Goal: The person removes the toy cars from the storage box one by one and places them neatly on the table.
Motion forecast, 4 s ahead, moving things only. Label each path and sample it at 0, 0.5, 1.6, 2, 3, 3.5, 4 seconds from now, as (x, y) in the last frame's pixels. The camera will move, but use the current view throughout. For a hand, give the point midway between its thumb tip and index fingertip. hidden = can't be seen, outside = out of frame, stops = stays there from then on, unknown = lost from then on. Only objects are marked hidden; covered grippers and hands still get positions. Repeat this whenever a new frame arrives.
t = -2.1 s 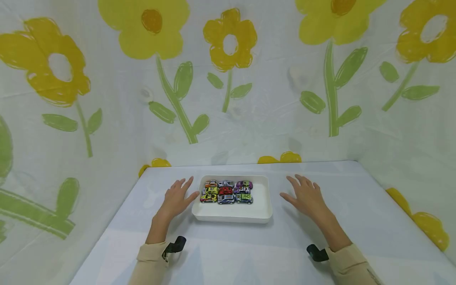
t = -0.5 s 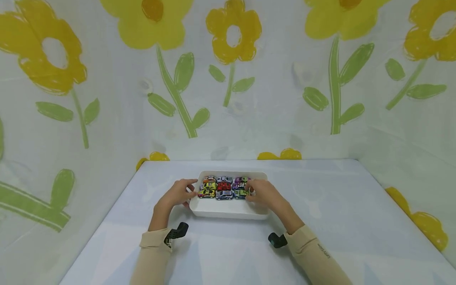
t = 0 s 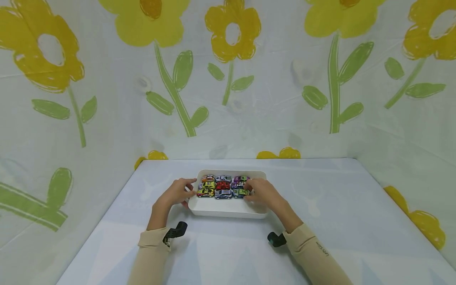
green and grey toy car: (241, 193) (244, 190) (279, 174) (282, 177) stops
right hand: (243, 196) (245, 193) (283, 176) (285, 179) stops

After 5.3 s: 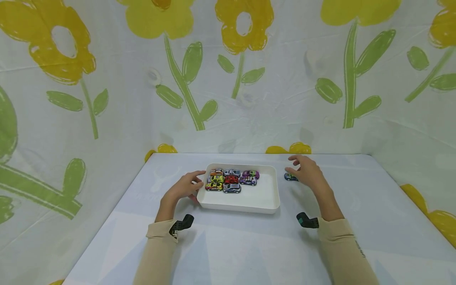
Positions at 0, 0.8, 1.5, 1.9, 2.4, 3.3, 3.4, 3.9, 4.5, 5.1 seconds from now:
purple and white toy car: (248, 180) (248, 180) (248, 180) (248, 180) (248, 180) (249, 180) (249, 180) (248, 180) (250, 177) (262, 173)
right hand: (287, 165) (261, 170) (248, 178) (247, 180) (249, 181) (250, 182) (250, 182) (250, 182) (250, 180) (263, 176)

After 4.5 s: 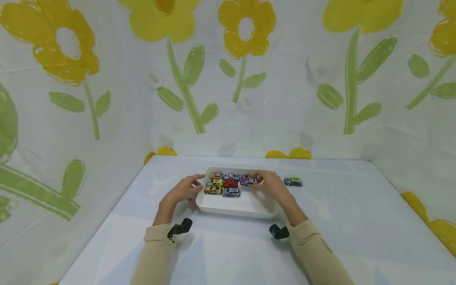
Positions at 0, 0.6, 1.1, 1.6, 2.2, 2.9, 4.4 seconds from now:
purple and white toy car: (249, 181) (261, 178) (279, 178) (291, 181) (294, 188) stops
right hand: (250, 184) (263, 180) (282, 180) (294, 184) (298, 191) stops

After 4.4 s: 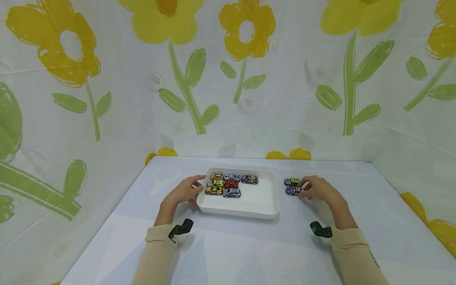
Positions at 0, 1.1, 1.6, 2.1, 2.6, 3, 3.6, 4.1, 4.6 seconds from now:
right hand: (298, 194) (287, 183) (270, 179) (256, 179) (251, 179) stops

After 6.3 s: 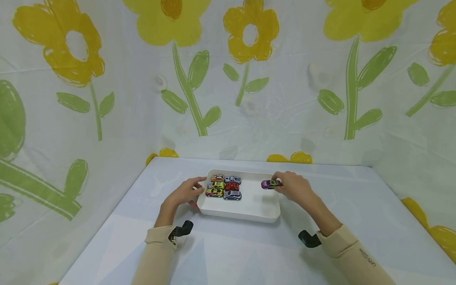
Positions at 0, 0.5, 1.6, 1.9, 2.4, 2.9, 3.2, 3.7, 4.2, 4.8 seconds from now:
purple and green toy car: (271, 184) (290, 190) (297, 202) stops
right hand: (273, 187) (293, 194) (301, 206) (301, 207) (301, 207) (301, 207) (301, 207) (301, 205) (293, 199) (273, 189)

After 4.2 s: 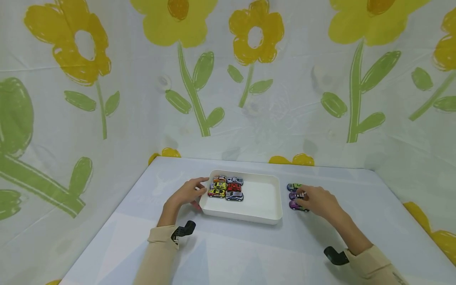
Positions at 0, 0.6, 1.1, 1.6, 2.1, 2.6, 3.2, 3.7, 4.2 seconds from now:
right hand: (296, 201) (275, 191) (255, 192) (242, 196) (237, 197) stops

